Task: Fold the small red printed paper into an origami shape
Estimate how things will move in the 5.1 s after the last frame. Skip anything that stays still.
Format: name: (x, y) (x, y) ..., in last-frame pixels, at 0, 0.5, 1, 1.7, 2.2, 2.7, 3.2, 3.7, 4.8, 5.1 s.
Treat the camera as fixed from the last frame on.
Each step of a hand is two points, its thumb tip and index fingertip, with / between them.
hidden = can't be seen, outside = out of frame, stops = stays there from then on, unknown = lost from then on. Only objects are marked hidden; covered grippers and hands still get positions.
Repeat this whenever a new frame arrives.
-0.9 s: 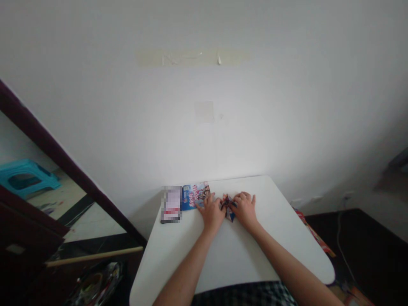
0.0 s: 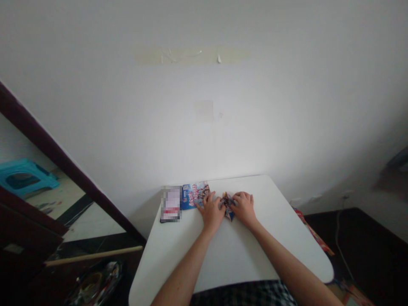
left hand: (222, 206)/(222, 202) (224, 207)/(224, 203) (222, 206)/(223, 202) (222, 206)/(223, 203) (222, 206)/(222, 203) (223, 206)/(221, 204) (225, 211)/(222, 204) (226, 214)/(222, 204) stops

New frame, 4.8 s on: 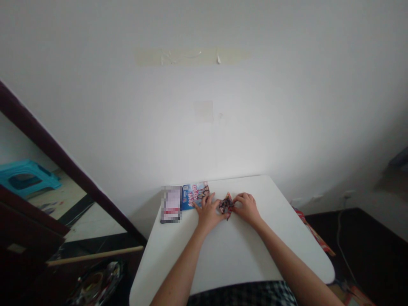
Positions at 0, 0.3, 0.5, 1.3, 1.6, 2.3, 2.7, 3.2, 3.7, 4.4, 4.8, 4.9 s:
small red printed origami paper: (226, 207) (226, 206) (226, 206) (227, 207) (227, 208) (226, 216) (225, 215) (225, 213) (226, 213) stops
left hand: (228, 216)/(222, 204) (228, 216)/(222, 204) (229, 217)/(222, 203) (230, 219)/(223, 204) (228, 214)/(223, 205) (223, 206)/(224, 204) (223, 203)/(223, 203) (220, 200)/(221, 201) (225, 205)/(222, 203) stops
right hand: (232, 208)/(232, 203) (235, 206)/(233, 204) (234, 206)/(233, 204) (234, 206)/(234, 207) (235, 205)/(234, 205) (232, 210)/(231, 211) (230, 211)/(230, 212) (230, 208)/(230, 209) stops

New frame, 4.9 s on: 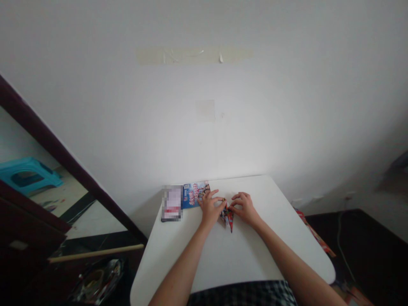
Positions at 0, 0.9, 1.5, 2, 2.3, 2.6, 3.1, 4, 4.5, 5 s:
left hand: (224, 202)/(225, 201) (222, 199)/(223, 200) (225, 201)/(226, 202) (220, 198)/(222, 198) (221, 198)/(222, 197) (224, 203)/(223, 205) (221, 198)/(221, 199) (218, 196)/(219, 197) (221, 198)/(222, 198) (219, 197)/(220, 194)

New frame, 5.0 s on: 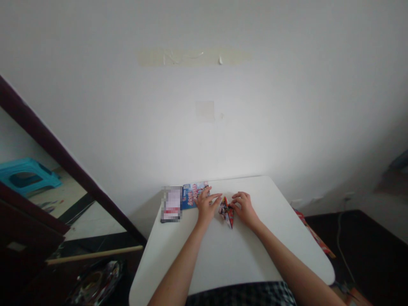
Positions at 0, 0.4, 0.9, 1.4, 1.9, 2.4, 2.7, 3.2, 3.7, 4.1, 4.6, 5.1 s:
left hand: (219, 198)/(220, 195) (219, 207)/(221, 204) (222, 209)/(222, 205) (225, 211)/(224, 208) (225, 211)/(224, 208) (224, 210)/(223, 208) (224, 210)/(224, 208) (222, 207)/(220, 204) (223, 207)/(219, 202) (222, 206)/(218, 201) (225, 209)/(219, 201) (223, 209)/(223, 205)
right hand: (231, 204)/(231, 205) (235, 200)/(235, 201) (234, 203)/(233, 203) (233, 203)/(232, 204) (234, 206)/(232, 205) (233, 208)/(232, 204) (233, 207)/(234, 203) (230, 212)/(227, 211) (236, 215)/(228, 218) (241, 217)/(232, 219) (236, 204)/(234, 202) (234, 203)/(234, 203)

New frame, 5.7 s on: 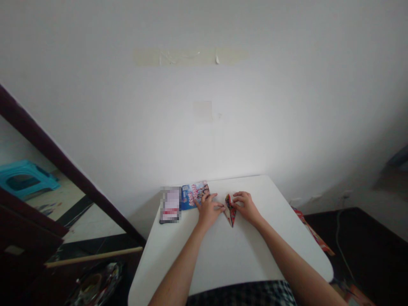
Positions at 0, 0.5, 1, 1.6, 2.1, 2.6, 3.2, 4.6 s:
small red printed origami paper: (230, 211) (231, 211) (231, 211) (229, 212) (229, 213) (229, 215) (228, 217) (228, 219)

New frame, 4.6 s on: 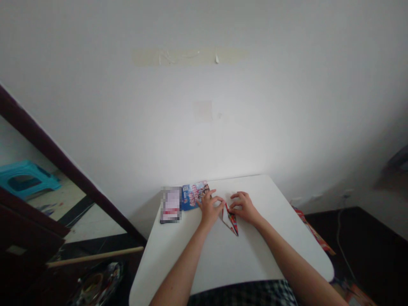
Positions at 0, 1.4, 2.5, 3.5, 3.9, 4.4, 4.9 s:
left hand: (223, 203)/(223, 203) (223, 212)/(222, 211) (222, 215)/(226, 211) (224, 214)/(223, 213) (224, 214)/(223, 212) (223, 210)/(222, 211) (222, 210)/(221, 210)

